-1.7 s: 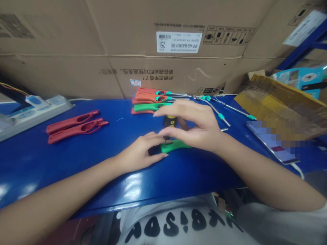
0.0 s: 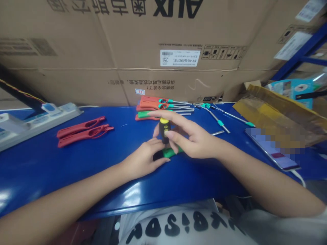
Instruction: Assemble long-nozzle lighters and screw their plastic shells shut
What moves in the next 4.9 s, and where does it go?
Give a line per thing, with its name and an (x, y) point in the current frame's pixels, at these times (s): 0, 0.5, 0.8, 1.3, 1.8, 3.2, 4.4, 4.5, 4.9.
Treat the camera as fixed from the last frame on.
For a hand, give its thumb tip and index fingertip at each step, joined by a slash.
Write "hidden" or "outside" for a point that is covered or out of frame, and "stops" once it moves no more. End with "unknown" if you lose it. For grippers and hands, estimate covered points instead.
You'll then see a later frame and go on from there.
black and yellow screwdriver: (165, 131) (215, 102) (214, 108) hidden hidden (213, 120) stops
green long-nozzle lighter: (175, 151) (176, 147) (175, 146) (160, 122) stops
red lighter shell half (base): (84, 137) (84, 137) (84, 137) (84, 137) (84, 137) (84, 145) (170, 147) (169, 146) (174, 144)
red lighter shell half (cover): (84, 135) (84, 135) (84, 135) (84, 135) (84, 135) (83, 142) (172, 143) (171, 142) (177, 136)
left hand: (169, 159)/(173, 152) (162, 156)/(167, 143) (161, 149)/(166, 145) (151, 126)/(153, 122) (153, 125)/(154, 120) (78, 144)/(81, 141) (159, 152)/(164, 142) (159, 151)/(164, 142) (158, 148)/(161, 141)
right hand: (167, 134)/(149, 119) (202, 106)/(203, 104) (209, 110)/(206, 111) (210, 123)/(205, 120) (211, 119)/(203, 115) (181, 140)/(175, 138) (182, 150)/(180, 146) (182, 148)/(180, 146) (187, 131)/(188, 137)

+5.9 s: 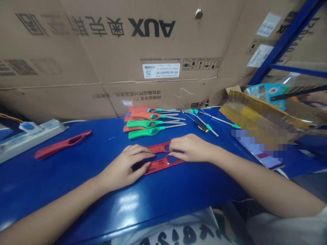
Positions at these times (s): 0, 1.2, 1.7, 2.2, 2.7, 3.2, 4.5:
red lighter shell half (base): (161, 165) (155, 160) (150, 159) (146, 159) (151, 157) stops
red lighter shell half (cover): (159, 148) (148, 147) stops
metal nozzle with wires and teal collar: (207, 126) (213, 124) (198, 114) (181, 137) (167, 151) (165, 152) (159, 159)
left hand: (149, 164)/(157, 158) (149, 169)/(154, 153) (139, 166)/(145, 159) (148, 161)/(151, 149) (154, 163)/(155, 164) (153, 162)/(154, 164) (152, 168)/(151, 162)
right hand: (171, 155)/(172, 154) (207, 122)/(209, 121) (197, 118)/(199, 117) (179, 140)/(179, 137) (168, 154)/(168, 150) (167, 154)/(167, 150) (166, 160)/(164, 157)

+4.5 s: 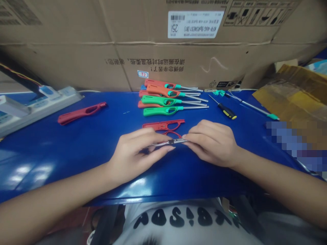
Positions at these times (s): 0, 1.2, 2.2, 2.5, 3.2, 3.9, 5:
metal nozzle with wires and teal collar: (183, 141) (177, 147) (179, 144) (181, 138) (187, 138) (189, 138) (191, 140)
left hand: (170, 148)/(170, 142) (171, 152)/(169, 151) (178, 154)/(173, 152) (167, 161)/(174, 140) (159, 136)/(162, 132) (161, 138)/(165, 137) (162, 141)/(167, 139)
right hand: (185, 142)/(184, 139) (182, 148)/(179, 144) (182, 146)/(174, 143) (184, 141)/(176, 139) (189, 139)/(179, 138) (189, 139)/(181, 138) (180, 142)/(180, 143)

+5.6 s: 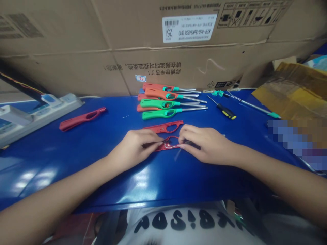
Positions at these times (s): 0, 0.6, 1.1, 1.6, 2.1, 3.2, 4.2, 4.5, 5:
metal nozzle with wires and teal collar: (190, 143) (194, 141) (195, 142) (203, 144) (199, 146) (199, 147) (211, 140) stops
left hand: (161, 144)/(166, 143) (160, 158)/(166, 142) (160, 150)/(169, 141) (166, 152)/(174, 140) (169, 152)/(176, 146) (161, 156)/(177, 149) (160, 149)/(172, 144) stops
right hand: (181, 145)/(183, 145) (181, 149)/(182, 147) (181, 145)/(180, 144) (183, 141)/(181, 145) (186, 149)/(184, 150) (188, 150)/(187, 151) (240, 103)/(241, 94) (226, 96)/(219, 92) (227, 96)/(220, 91)

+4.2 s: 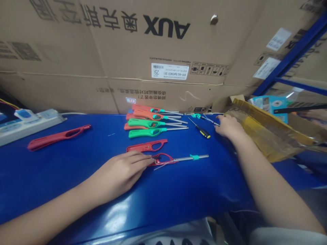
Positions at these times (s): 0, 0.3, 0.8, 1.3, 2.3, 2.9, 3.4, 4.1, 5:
red lighter shell half (base): (155, 161) (154, 160) (153, 160) (153, 161) (150, 162) (147, 165) (146, 167) (146, 168) (147, 162)
metal nozzle with wires and teal collar: (191, 158) (191, 159) (191, 158) (190, 159) (188, 158) (181, 155) stops
teal plastic trigger: (194, 116) (194, 116) (194, 116) (194, 116) (179, 141) (158, 159) (156, 161) stops
left hand: (144, 168)/(156, 162) (145, 167)/(156, 162) (143, 168)/(157, 162) (142, 169)/(158, 164) (145, 168)/(156, 161) (147, 169)/(153, 161) (148, 171)/(153, 162) (153, 173)/(157, 162) (154, 167)/(157, 160)
right hand: (214, 125)/(214, 118) (203, 119)/(198, 115) (204, 119)/(198, 115) (204, 121)/(196, 115) (179, 144)/(184, 144) (165, 160)/(163, 163) (166, 162)/(163, 165) (163, 166)/(161, 167) (162, 163)/(158, 158)

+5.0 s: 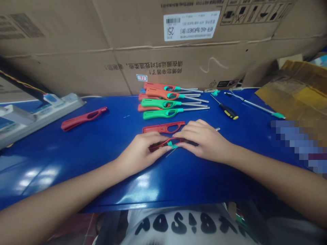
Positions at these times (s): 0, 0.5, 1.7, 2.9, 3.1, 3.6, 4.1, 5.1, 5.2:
metal nozzle with wires and teal collar: (200, 135) (201, 139) (205, 133) (217, 138) stops
teal plastic trigger: (172, 144) (172, 145) (170, 141) (177, 140) (177, 140) hidden hidden (178, 141) (178, 141)
small clear and metal lighter part: hidden hidden hidden (213, 91) (216, 91) (172, 139) (177, 139) (173, 142) (172, 142)
left hand: (171, 149)/(173, 141) (168, 146)/(170, 143) (160, 149)/(164, 144) (165, 147)/(174, 139) (164, 147)/(174, 140) (172, 144)/(176, 136) (173, 144)/(172, 143) (171, 146)/(173, 150) (170, 147)/(174, 149)
right hand: (178, 144)/(174, 140) (178, 150)/(175, 141) (244, 100)/(244, 96) (209, 94)/(210, 88) (211, 91)/(213, 85) (172, 144)/(174, 143) (177, 144)/(175, 140) (183, 143)/(180, 143) (181, 144)/(180, 142)

